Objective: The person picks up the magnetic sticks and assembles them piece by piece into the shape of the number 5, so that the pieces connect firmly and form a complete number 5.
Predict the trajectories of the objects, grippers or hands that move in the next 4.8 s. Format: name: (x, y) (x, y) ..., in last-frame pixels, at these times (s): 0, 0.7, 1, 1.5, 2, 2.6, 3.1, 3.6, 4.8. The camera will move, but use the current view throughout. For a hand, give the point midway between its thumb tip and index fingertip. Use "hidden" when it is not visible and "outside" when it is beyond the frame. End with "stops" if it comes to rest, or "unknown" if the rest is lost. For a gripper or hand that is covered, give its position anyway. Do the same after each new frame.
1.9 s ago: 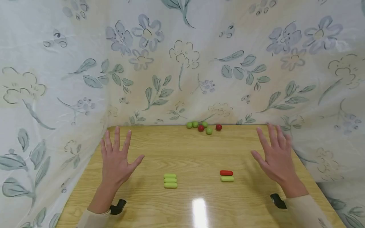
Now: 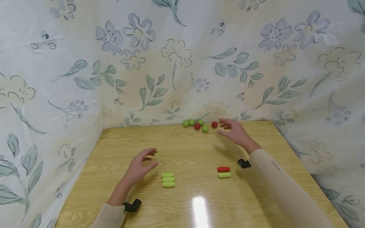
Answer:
lime green magnetic stick: (168, 175) (168, 175) (168, 175) (168, 175) (168, 174) (169, 171) (168, 168) (170, 166) (179, 151)
left hand: (158, 156) (166, 166) (167, 169) (168, 173) (168, 174) (169, 171) (168, 169) (170, 166) (179, 151)
right hand: (219, 126) (214, 127) (212, 126) (210, 127) (208, 127) (207, 127) (206, 127) (206, 128) (204, 134)

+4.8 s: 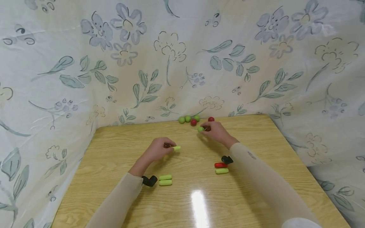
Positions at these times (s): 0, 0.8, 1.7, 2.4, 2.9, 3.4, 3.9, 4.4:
lime green magnetic stick: (176, 148) (180, 140) (182, 138) (185, 140) stops
green magnetic ball: (201, 129) (200, 133) (196, 136) (195, 138) stops
left hand: (176, 148) (180, 140) (182, 138) (186, 139) (187, 139) (186, 138) (182, 129) (180, 120)
right hand: (201, 130) (200, 135) (197, 137) (196, 139) stops

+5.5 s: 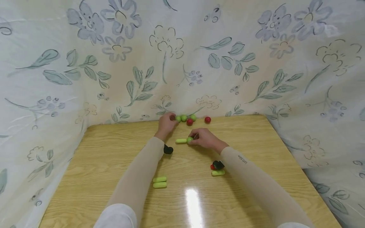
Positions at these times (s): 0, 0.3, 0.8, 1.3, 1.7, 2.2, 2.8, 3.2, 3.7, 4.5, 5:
green magnetic ball: (178, 118) (178, 119) (176, 119) (172, 121) (171, 125) (172, 130) (170, 132) (171, 136) (173, 140) stops
left hand: (178, 118) (179, 119) (177, 119) (173, 121) (172, 125) (172, 130) (171, 132) (172, 136) (173, 140) stops

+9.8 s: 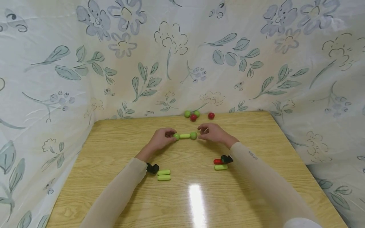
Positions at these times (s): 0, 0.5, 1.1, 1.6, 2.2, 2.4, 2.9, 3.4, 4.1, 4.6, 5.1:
red magnetic stick: (218, 161) (218, 161) (218, 161) (218, 161) (219, 162) (219, 162) (219, 162) (216, 159) (214, 159) (208, 152) (197, 149)
right hand: (199, 134) (211, 139) (218, 147) (220, 156) (220, 160) (220, 161) (220, 162) (218, 159) (216, 160) (209, 152) (198, 149)

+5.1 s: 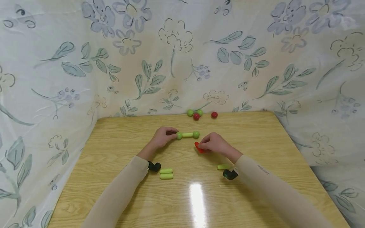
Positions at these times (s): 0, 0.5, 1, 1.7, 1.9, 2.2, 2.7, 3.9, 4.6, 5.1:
red magnetic stick: (200, 147) (194, 147) (190, 146) (185, 146) (184, 146) (182, 145) stops
right hand: (200, 148) (195, 148) (192, 147) (187, 146) (185, 146) (183, 145) (181, 143) (188, 139) (200, 121) (203, 117)

